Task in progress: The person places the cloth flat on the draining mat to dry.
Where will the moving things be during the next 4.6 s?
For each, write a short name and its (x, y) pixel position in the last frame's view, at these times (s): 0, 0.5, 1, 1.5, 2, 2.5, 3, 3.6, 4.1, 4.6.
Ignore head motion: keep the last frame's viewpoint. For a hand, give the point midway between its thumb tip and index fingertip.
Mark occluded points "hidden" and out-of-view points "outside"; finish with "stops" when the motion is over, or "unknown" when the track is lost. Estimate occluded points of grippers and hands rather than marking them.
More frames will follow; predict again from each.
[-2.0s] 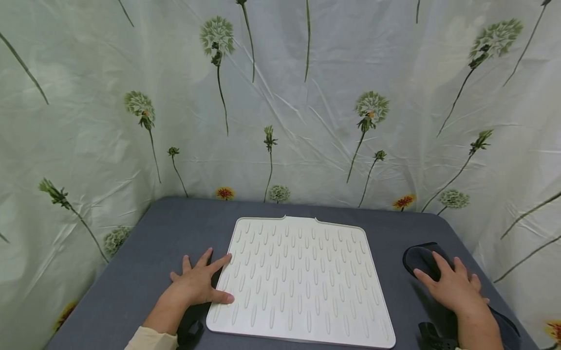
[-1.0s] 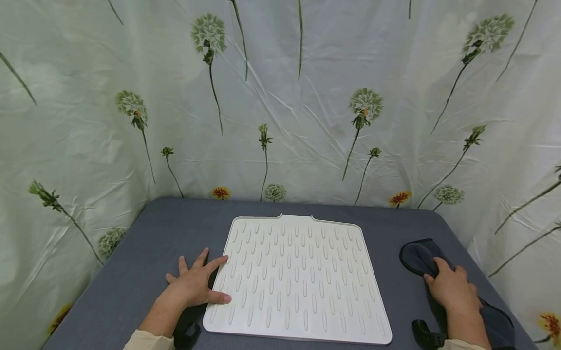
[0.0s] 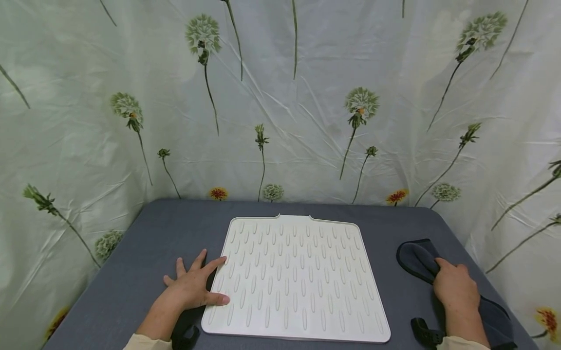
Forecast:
dark blue-gray cloth: (451, 286) (443, 280) (427, 267) (395, 258) (349, 252) (316, 252) (297, 251) (292, 256) (295, 256) (301, 259)
right hand: (442, 267) (446, 269) (433, 253) (401, 241) (356, 240) (321, 240) (299, 239) (286, 255) (290, 253) (309, 263)

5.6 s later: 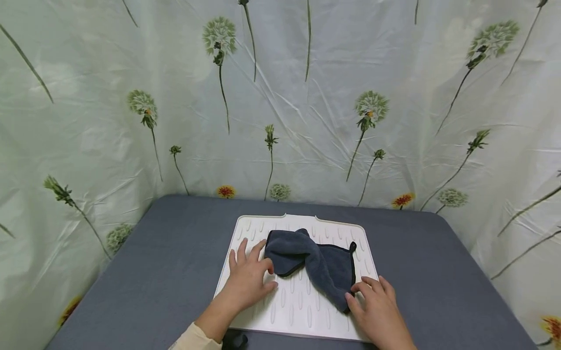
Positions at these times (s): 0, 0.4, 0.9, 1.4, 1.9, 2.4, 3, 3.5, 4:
dark blue-gray cloth: (314, 260) (316, 260) (317, 260) (316, 260) (313, 261) (312, 264) (308, 272) (301, 278) (298, 278)
left hand: (270, 283) (279, 281) (281, 273) (280, 272) (268, 273) (261, 270) (249, 267) (236, 259) (233, 261)
right hand: (348, 300) (350, 314) (346, 310) (345, 310) (345, 315) (350, 318) (352, 327) (354, 338) (351, 342)

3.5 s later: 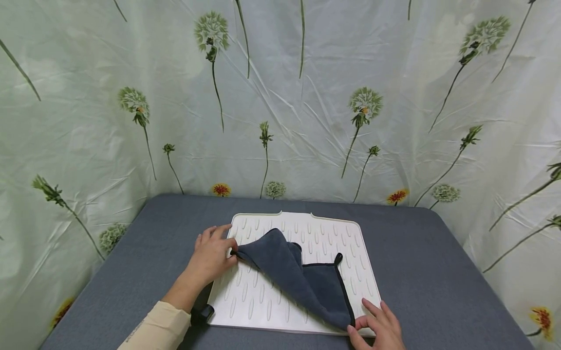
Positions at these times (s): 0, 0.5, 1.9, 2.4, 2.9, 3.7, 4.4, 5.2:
dark blue-gray cloth: (296, 275) (294, 275) (293, 276) (292, 276) (292, 276) (303, 264) stops
left hand: (232, 257) (228, 259) (232, 274) (234, 277) stops
right hand: (349, 333) (347, 337) (319, 271) (312, 273) (313, 270) (339, 249) (343, 236) (348, 241)

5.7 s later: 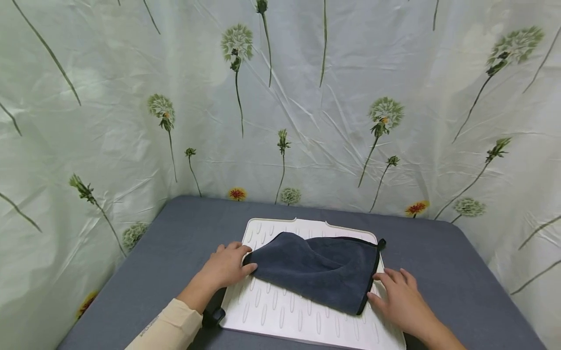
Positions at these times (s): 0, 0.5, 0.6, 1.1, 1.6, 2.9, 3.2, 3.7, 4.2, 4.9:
left hand: (250, 261) (263, 247) (267, 242) (278, 236) (279, 241) (268, 237) (266, 235) (264, 237) (260, 245) (255, 267)
right hand: (369, 291) (366, 327) (365, 329) (358, 326) (350, 314) (354, 317) (362, 323) (359, 332) (375, 314) (359, 266)

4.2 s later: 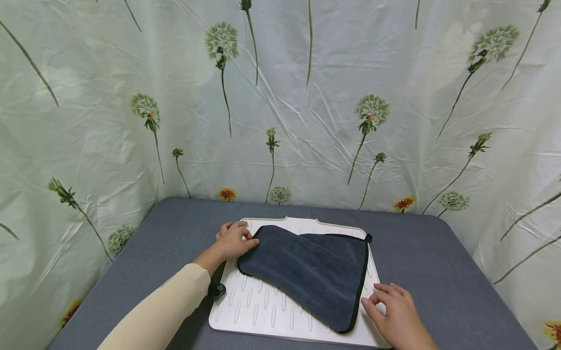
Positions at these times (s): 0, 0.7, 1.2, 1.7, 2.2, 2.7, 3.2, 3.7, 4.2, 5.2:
dark blue-gray cloth: (308, 270) (308, 270) (308, 270) (306, 271) (306, 271) (305, 272) (304, 272) (300, 277) stops
left hand: (251, 245) (245, 268) (242, 284) (247, 281) (246, 280) (244, 283) (242, 286) (234, 302) (234, 326) (234, 286)
right hand: (365, 309) (349, 262) (324, 239) (312, 238) (313, 243) (314, 247) (314, 244) (308, 229) (307, 222) (313, 248)

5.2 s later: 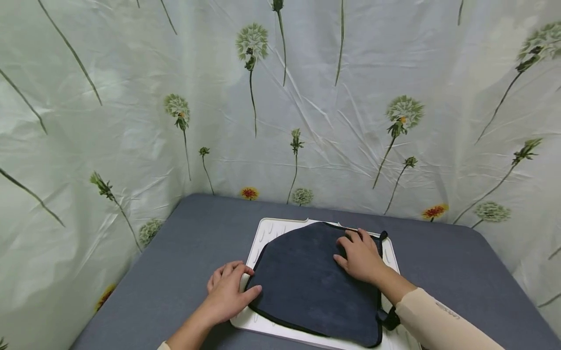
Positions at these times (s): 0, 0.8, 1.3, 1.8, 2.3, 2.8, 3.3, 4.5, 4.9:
left hand: (255, 285) (262, 241) (269, 238) (267, 243) (271, 245) (274, 247) (275, 243) (274, 231) (283, 226)
right hand: (336, 252) (369, 322) (376, 344) (371, 348) (368, 348) outside (362, 349) outside (326, 349)

